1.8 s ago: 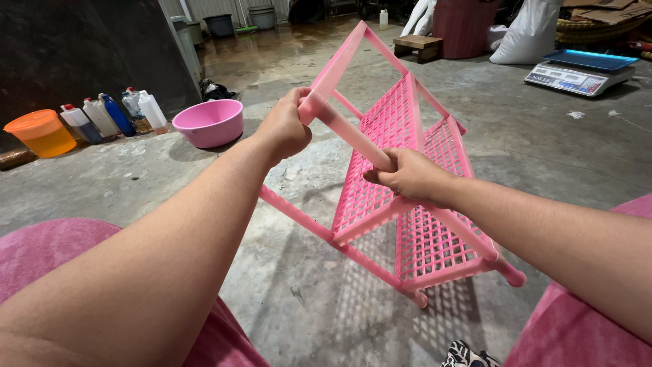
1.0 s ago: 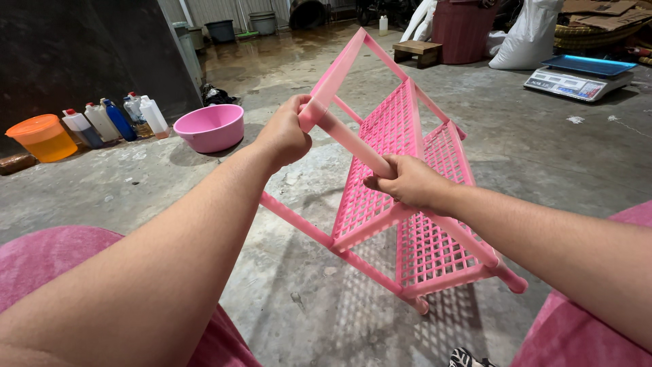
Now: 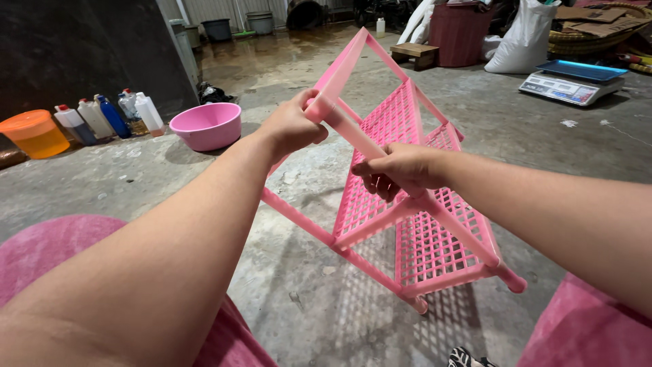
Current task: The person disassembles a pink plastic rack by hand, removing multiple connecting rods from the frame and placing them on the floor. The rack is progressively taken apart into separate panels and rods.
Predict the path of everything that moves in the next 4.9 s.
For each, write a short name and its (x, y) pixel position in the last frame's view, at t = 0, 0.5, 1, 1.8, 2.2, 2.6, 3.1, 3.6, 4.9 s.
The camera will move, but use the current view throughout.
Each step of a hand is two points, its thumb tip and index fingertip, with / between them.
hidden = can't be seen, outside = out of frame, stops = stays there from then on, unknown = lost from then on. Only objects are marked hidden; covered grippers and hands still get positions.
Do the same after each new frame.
left hand: (319, 136)/(322, 95) (318, 134)/(318, 101) (313, 133)/(327, 108) (317, 130)/(322, 100) (316, 129)/(323, 103) (310, 134)/(311, 99) (305, 125)/(323, 92) (303, 128)/(319, 95) (296, 127)/(313, 91)
right hand: (355, 170)/(373, 183) (351, 171)/(386, 176) (349, 166)/(372, 178) (353, 165)/(369, 177) (356, 163)/(370, 176) (349, 167)/(364, 180) (346, 167)/(368, 178) (344, 169)/(369, 181) (340, 177)/(377, 179)

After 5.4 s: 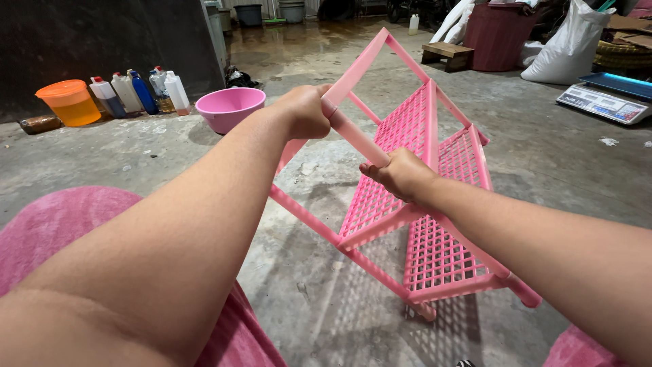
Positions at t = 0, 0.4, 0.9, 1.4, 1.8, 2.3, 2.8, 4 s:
pink lattice shelf panel: (324, 107) (324, 105) (325, 102) (329, 102) (326, 109) (317, 125) stops
left hand: (318, 127)/(337, 95) (317, 126)/(338, 94) (320, 123)/(343, 87) (320, 122)/(342, 90) (328, 123)/(332, 91) (320, 142)/(333, 113) (316, 147)/(329, 107) (314, 152)/(335, 109)
right hand: (361, 167)/(382, 184) (359, 168)/(380, 181) (363, 181)/(399, 174) (367, 168)/(383, 177) (368, 154)/(386, 163) (364, 177)/(378, 185) (361, 179)/(374, 189) (370, 182)/(381, 191)

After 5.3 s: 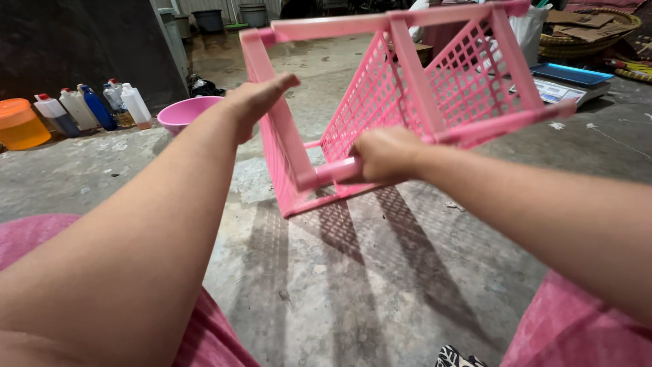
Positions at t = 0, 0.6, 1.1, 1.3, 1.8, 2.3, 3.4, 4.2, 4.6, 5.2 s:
pink plastic rack: (387, 107) (368, 110) (369, 107) (369, 108) (371, 107) (378, 106) (376, 120) (378, 126) (379, 127) (388, 134)
pink lattice shelf panel: (277, 133) (268, 118) (263, 115) (262, 116) (256, 122) (267, 124) (263, 130) (267, 135) (268, 135) (275, 137)
left hand: (300, 83)/(274, 87) (297, 97)/(295, 102) (279, 109)/(270, 108) (280, 108)/(270, 107) (270, 123)/(262, 101) (280, 137)/(270, 107) (273, 161)/(269, 152) (272, 169)/(271, 152) (275, 174)/(273, 157) (272, 178)/(275, 157)
right hand: (344, 184)/(361, 169) (323, 133)/(347, 117) (322, 131)/(332, 127) (324, 138)/(339, 132) (311, 153)/(329, 148) (325, 156)/(332, 154) (322, 193)/(324, 190) (321, 201)/(321, 200) (326, 220)/(334, 213) (322, 213)/(328, 211)

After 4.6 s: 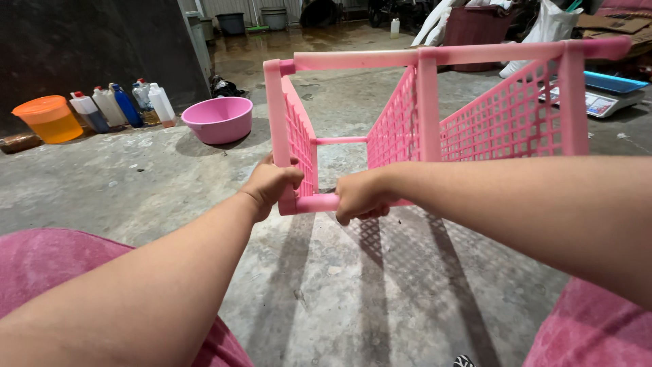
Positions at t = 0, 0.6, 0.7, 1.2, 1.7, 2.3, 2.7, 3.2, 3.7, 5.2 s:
pink plastic rack: (402, 135) (411, 141) (413, 141) (403, 124) (410, 122) (407, 122) (408, 125) (399, 142) (415, 131) (386, 206)
pink lattice shelf panel: (293, 140) (300, 141) (302, 140) (310, 128) (311, 122) (291, 125) (304, 125) (294, 152) (302, 145) (287, 229)
left hand: (299, 177)/(297, 160) (296, 180)/(299, 161) (297, 180)/(299, 160) (341, 89)/(324, 94) (334, 117)/(288, 64) (293, 111)/(280, 54) (321, 127)/(285, 72) (326, 165)/(281, 135) (339, 119)/(310, 126) (303, 215)/(281, 199)
right hand: (348, 224)/(356, 217) (344, 217)/(348, 215) (340, 219)/(347, 217) (365, 113)/(378, 101) (364, 107)/(371, 102) (367, 97)/(372, 90) (365, 110)/(370, 103) (353, 69)/(364, 54) (398, 251)/(383, 219) (399, 334)/(401, 328)

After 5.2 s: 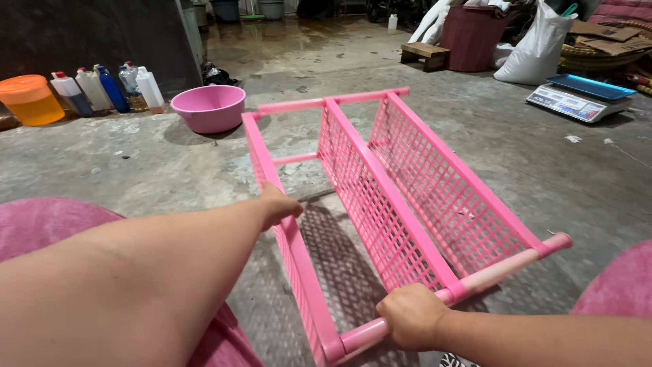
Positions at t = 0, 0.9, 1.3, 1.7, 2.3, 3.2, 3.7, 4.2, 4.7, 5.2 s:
pink plastic rack: (382, 204) (406, 194) (412, 190) (407, 193) (407, 193) (412, 198) stops
pink lattice shelf panel: (282, 224) (316, 198) (316, 194) (318, 186) (315, 181) (315, 195) (314, 194) (319, 193) stops
left hand: (298, 211)/(277, 194) (356, 221)/(311, 159) (339, 219)/(329, 199) (337, 226)/(330, 202) (326, 222)/(325, 188) (325, 225)/(326, 199) (327, 220)/(327, 194) (326, 226)/(329, 207) (330, 227)/(332, 209) (332, 217)/(338, 197)
right hand: (392, 331)/(394, 325) (386, 203)/(386, 200) (375, 199)/(375, 195) (352, 215)/(370, 217) (349, 213)/(360, 214) (357, 209)/(362, 207) (356, 217)/(368, 213) (362, 212)/(366, 211) (363, 213)/(369, 214) (349, 221)/(364, 211)

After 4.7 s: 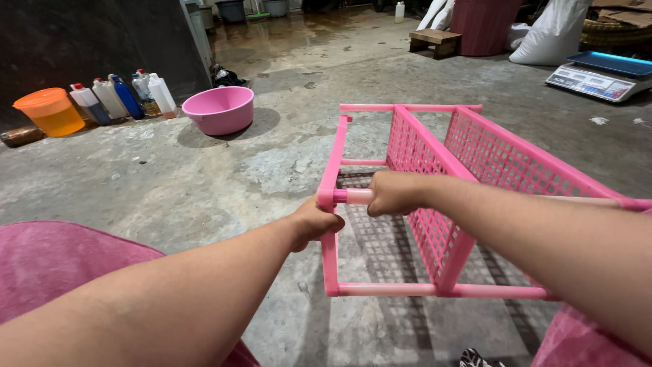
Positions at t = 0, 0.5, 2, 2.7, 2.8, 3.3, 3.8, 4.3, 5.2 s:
pink plastic rack: (430, 194) (429, 194) (449, 133) (457, 141) (457, 139) (452, 139) (467, 145) (470, 150) (456, 154)
pink lattice shelf panel: (329, 194) (332, 190) (337, 133) (346, 138) (346, 135) (337, 136) (312, 141) (272, 165) (265, 195)
left hand: (342, 226)/(343, 207) (344, 215)/(349, 194) (359, 189)/(346, 171) (358, 179)/(337, 142) (358, 178)/(337, 141) (351, 185)/(337, 138) (316, 183)/(315, 148) (299, 177)/(273, 168) (272, 201)/(273, 208)
right hand: (376, 210)/(382, 211) (362, 219)/(377, 208) (372, 221)/(385, 211) (371, 226)/(391, 224) (372, 222)/(392, 224) (376, 211)/(389, 219) (388, 235)/(403, 230) (383, 233)/(395, 231) (382, 249)/(392, 240)

